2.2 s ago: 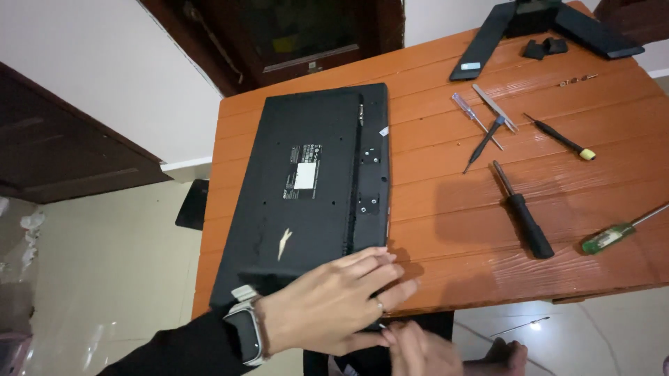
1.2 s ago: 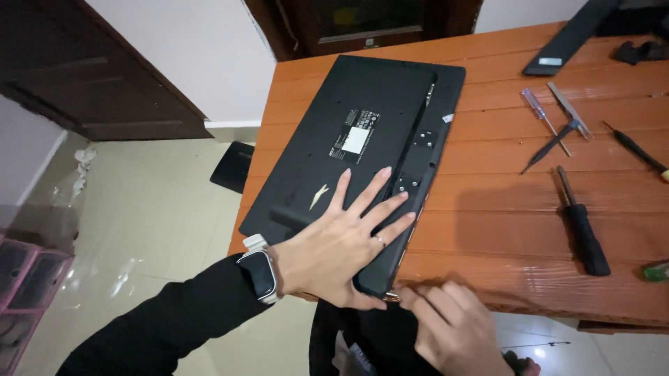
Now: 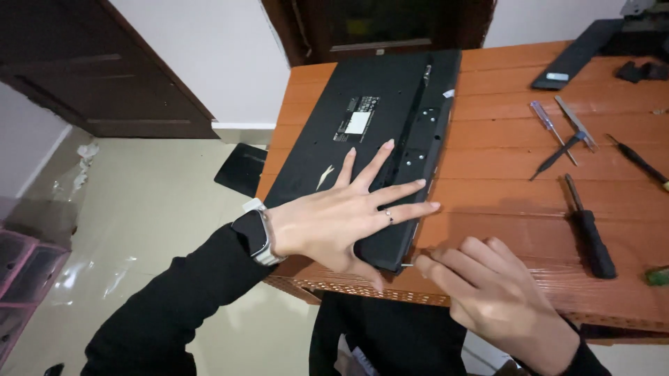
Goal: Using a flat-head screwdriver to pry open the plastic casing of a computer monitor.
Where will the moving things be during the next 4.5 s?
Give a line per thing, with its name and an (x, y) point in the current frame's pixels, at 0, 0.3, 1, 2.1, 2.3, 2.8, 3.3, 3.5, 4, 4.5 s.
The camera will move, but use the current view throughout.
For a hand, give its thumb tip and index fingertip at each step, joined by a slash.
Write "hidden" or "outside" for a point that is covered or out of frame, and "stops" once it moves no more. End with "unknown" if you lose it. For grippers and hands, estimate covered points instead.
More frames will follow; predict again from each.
black Acer monitor: (364, 151) (354, 153) (340, 149) (342, 153) (344, 153) (345, 149) (342, 144) (354, 164) stops
clear purple-handled screwdriver: (414, 265) (405, 263) (394, 262) (441, 268) (433, 263) (419, 230) (409, 225) (412, 230) (417, 203) (423, 200)
left hand: (383, 291)/(434, 206) (370, 268)/(413, 219) (359, 273)/(383, 233) (365, 267)/(384, 263) (366, 267)/(386, 260) (364, 266)/(385, 262) (378, 163)/(395, 142) (444, 69)/(430, 61) (427, 73)/(425, 54) (417, 77)/(425, 57)
right hand: (463, 269)/(422, 261) (451, 274)/(414, 260) (439, 265)/(401, 259) (469, 276)/(453, 267) (464, 272)/(442, 258) (457, 257)/(427, 228) (417, 230)/(422, 231) (442, 251)/(426, 238) (444, 217)/(434, 210) (441, 202)/(434, 203)

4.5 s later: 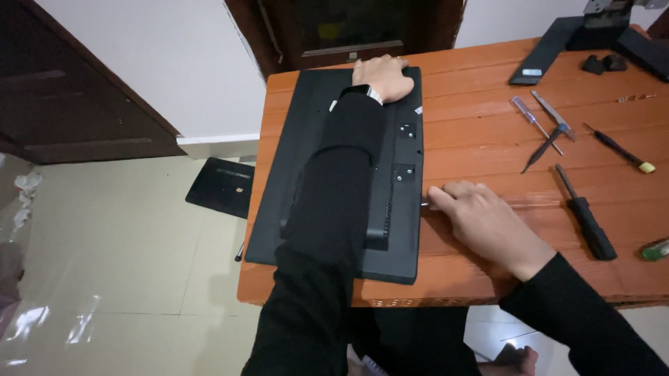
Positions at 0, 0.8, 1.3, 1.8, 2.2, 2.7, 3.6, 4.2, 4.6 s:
black Acer monitor: (341, 169) (354, 202) (395, 222) (389, 220) (384, 219) (385, 203) (382, 182) (376, 190) (375, 193)
clear purple-handled screwdriver: (428, 205) (408, 286) (396, 310) (383, 337) (371, 363) (357, 346) (338, 315) (335, 327) (333, 335)
left hand: (402, 81)/(406, 61) (445, 131)/(454, 118) (490, 203)/(492, 152) (220, 203)/(208, 202) (243, 203)/(254, 207) (221, 189)/(225, 173) (215, 156)/(225, 147) (217, 160)/(224, 152) (220, 163)/(227, 158)
right hand: (446, 205)/(439, 206) (435, 307)/(415, 281) unknown

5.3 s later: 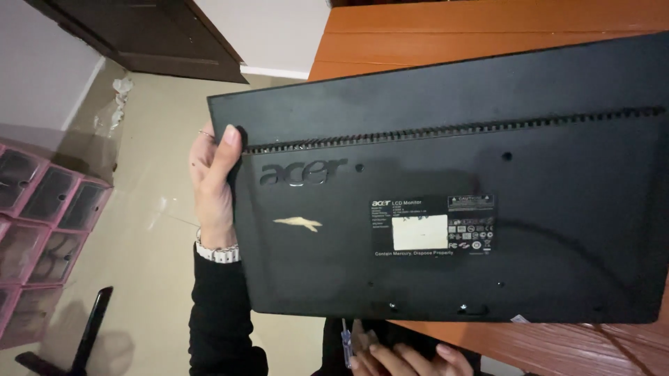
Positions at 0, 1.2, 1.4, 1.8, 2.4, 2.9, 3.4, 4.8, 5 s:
black Acer monitor: (439, 198) (448, 199) (451, 207) (462, 203) (462, 209) (471, 210) (524, 211) stops
clear purple-handled screwdriver: (346, 341) (352, 351) (364, 363) (376, 365) (401, 368) (416, 357) (387, 333) (423, 345) (423, 344)
left hand: (232, 133)/(239, 120) (261, 132)/(272, 125) (275, 135)/(283, 136) (293, 143)/(298, 147) (343, 352)/(326, 278) (332, 340)/(343, 295) (363, 373)/(390, 335) outside outside
right hand: (361, 362)/(373, 354) (343, 374)/(336, 358) outside/(347, 374) (373, 373)/(376, 365) outside outside (390, 362)/(393, 364) outside/(490, 349) (475, 375)/(484, 344)

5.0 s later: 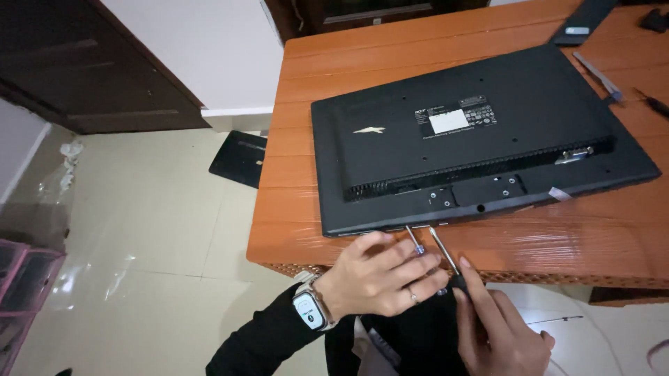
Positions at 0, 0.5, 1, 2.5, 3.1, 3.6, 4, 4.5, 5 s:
black Acer monitor: (467, 142) (467, 142) (451, 129) (435, 136) (466, 140) (475, 142) (478, 141) (478, 141) (487, 141)
clear purple-handled screwdriver: (420, 250) (414, 247) (396, 240) (364, 234) (401, 244) (442, 299) (518, 183) (591, 73) (602, 91)
large black-handled screwdriver: (458, 280) (451, 264) (405, 250) (359, 269) (420, 259) (418, 243) (426, 244) (437, 246) (463, 208)
left hand: (441, 277)/(445, 276) (438, 276)/(436, 274) (410, 272)/(413, 268) (368, 273)/(377, 272) (401, 300)/(412, 294) (403, 351)/(434, 342) (443, 250)/(417, 258) (618, 85)/(660, 97) (635, 111)/(634, 131)
right hand: (466, 286)/(466, 257) (462, 284)/(461, 251) (430, 273)/(430, 246) (402, 270)/(408, 250) (434, 284)/(457, 261) (437, 271)/(445, 241) (453, 269)/(466, 260) (432, 260)/(451, 250) (461, 238)/(468, 254)

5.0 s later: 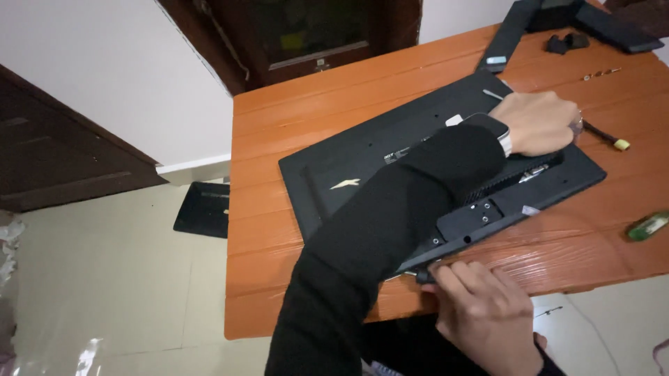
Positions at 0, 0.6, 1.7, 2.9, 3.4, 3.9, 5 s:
black Acer monitor: (439, 178) (416, 183) (400, 234) stops
clear purple-handled screwdriver: (528, 111) (499, 99) (452, 108) stops
large black-handled screwdriver: (426, 276) (428, 287) (484, 321) (476, 318) (480, 321) (471, 320) (479, 310)
black precision screwdriver with blue cap: hidden (568, 142) (557, 144) stops
left hand: (558, 127)/(562, 142) (531, 109)/(526, 114) (495, 110)/(486, 112) (485, 112)/(482, 114) (491, 110)/(486, 117) (482, 117)/(502, 107) (484, 115)/(486, 121)
right hand: (434, 274)/(445, 289) (430, 293)/(451, 309) (485, 319)/(507, 342) (477, 326)/(493, 323) (472, 331)/(491, 309) (466, 328)/(485, 303) (474, 318)/(493, 305)

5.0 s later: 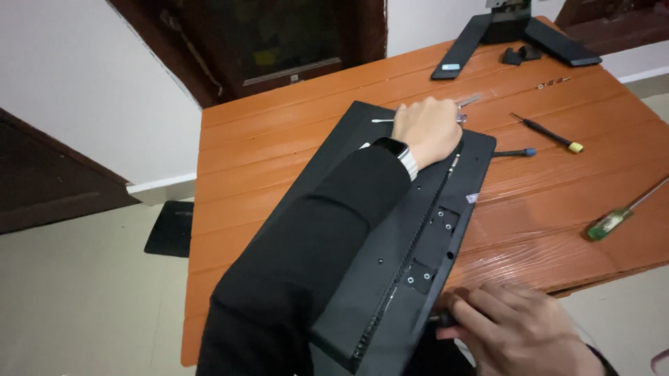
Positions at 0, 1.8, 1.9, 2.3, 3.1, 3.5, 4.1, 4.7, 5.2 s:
black Acer monitor: (361, 240) (363, 241) (361, 238) (364, 231) (366, 225) (363, 230) (360, 233) (358, 232) (361, 228)
large black-handled screwdriver: (445, 320) outside outside outside (491, 339) (468, 338) (484, 302) (476, 327) outside
left hand: (444, 124)/(447, 130) (451, 116)/(446, 122) (450, 118)/(446, 122) (456, 118)/(454, 122) (443, 118)/(439, 118) (446, 119)/(440, 116) (444, 120)/(440, 120) stops
right hand: (440, 328)/(459, 314) outside/(408, 367) unknown

